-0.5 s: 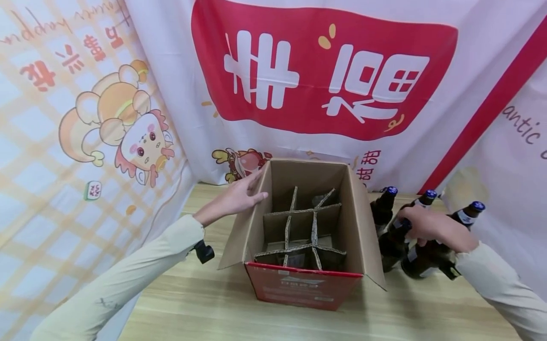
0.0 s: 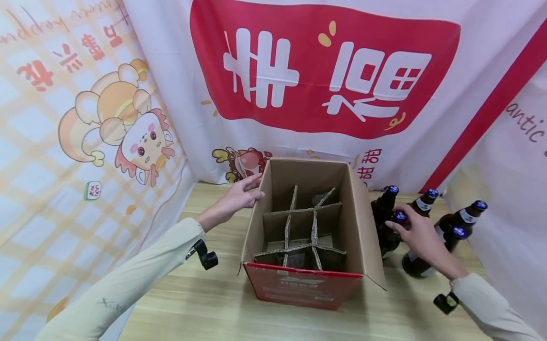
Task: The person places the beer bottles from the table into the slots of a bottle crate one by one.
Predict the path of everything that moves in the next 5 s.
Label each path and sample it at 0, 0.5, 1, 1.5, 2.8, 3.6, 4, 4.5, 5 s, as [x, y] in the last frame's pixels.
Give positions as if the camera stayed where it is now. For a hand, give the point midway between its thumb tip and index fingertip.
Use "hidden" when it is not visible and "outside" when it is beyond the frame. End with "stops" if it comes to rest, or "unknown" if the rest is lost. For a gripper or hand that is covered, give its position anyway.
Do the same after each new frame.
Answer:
brown beer bottle with blue cap: [390, 237] [386, 232] [385, 227] [391, 224] [365, 156] [307, 164] [287, 171] [278, 187] [278, 196]
right hand: [385, 217] [381, 223] [382, 220] [395, 198] [390, 105] [312, 123] [293, 135] [274, 156] [272, 181]

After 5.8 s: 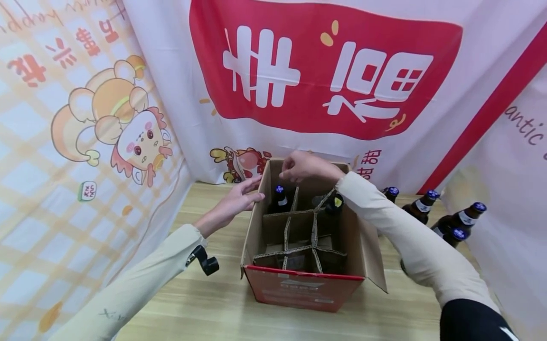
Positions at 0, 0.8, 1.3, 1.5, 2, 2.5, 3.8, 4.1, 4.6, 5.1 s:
brown beer bottle with blue cap: [387, 199] [387, 199] [387, 199] [387, 199] [388, 207] [384, 206] [396, 189] [401, 174] [385, 154] [342, 151]
right hand: [279, 176] [329, 155] [371, 171] [380, 182] [380, 193] [378, 194] [407, 157] [413, 139] [407, 107] [348, 106]

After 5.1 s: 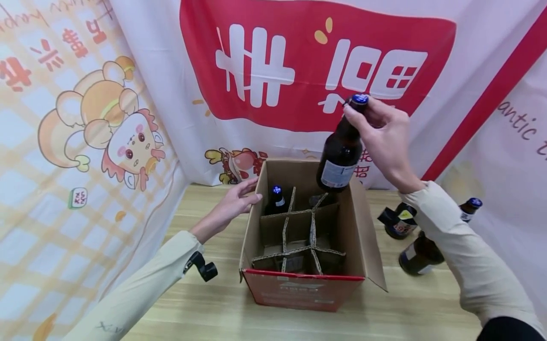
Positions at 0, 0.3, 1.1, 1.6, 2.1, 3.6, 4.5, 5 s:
brown beer bottle with blue cap: [341, 152] [323, 164] [315, 180] [306, 192] [304, 201] stops
right hand: [344, 105] [321, 120] [320, 150] [301, 180] [299, 194] [346, 146] [385, 170] [402, 184]

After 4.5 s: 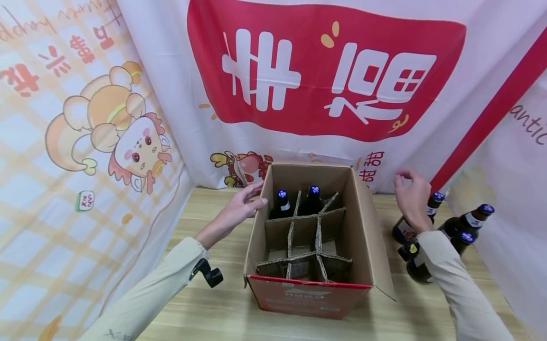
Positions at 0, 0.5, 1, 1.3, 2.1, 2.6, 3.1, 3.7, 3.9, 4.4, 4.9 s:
brown beer bottle with blue cap: [410, 224] [410, 224] [409, 219] [406, 216] [398, 203] [406, 182] [402, 161] [344, 183] [331, 192] [303, 211] [298, 224]
right hand: [393, 173] [410, 188] [426, 191] [416, 190] [402, 174] [418, 143] [422, 114] [346, 138] [328, 149] [295, 175] [283, 198]

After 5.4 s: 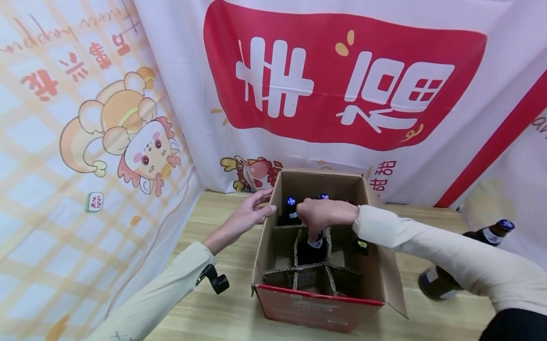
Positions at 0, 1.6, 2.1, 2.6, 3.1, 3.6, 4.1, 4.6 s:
brown beer bottle with blue cap: [440, 281] [440, 281] [440, 281] [433, 255] [428, 234] [425, 234] [431, 228] [442, 215]
right hand: [304, 236] [354, 184] [426, 214] unknown

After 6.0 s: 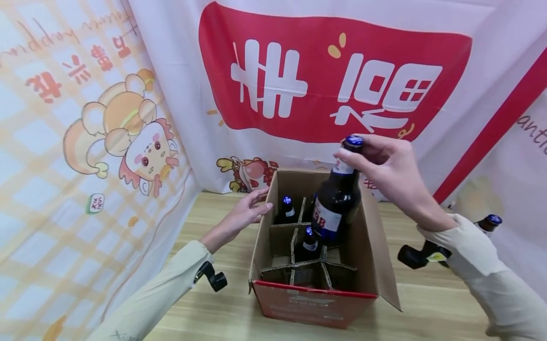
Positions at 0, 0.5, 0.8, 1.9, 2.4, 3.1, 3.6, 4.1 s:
brown beer bottle with blue cap: [336, 199] [292, 220] [287, 223] [278, 238] [277, 247] stops
right hand: [338, 148] [298, 176] [295, 182] [271, 221] [265, 232] [272, 237] [276, 235] [295, 211]

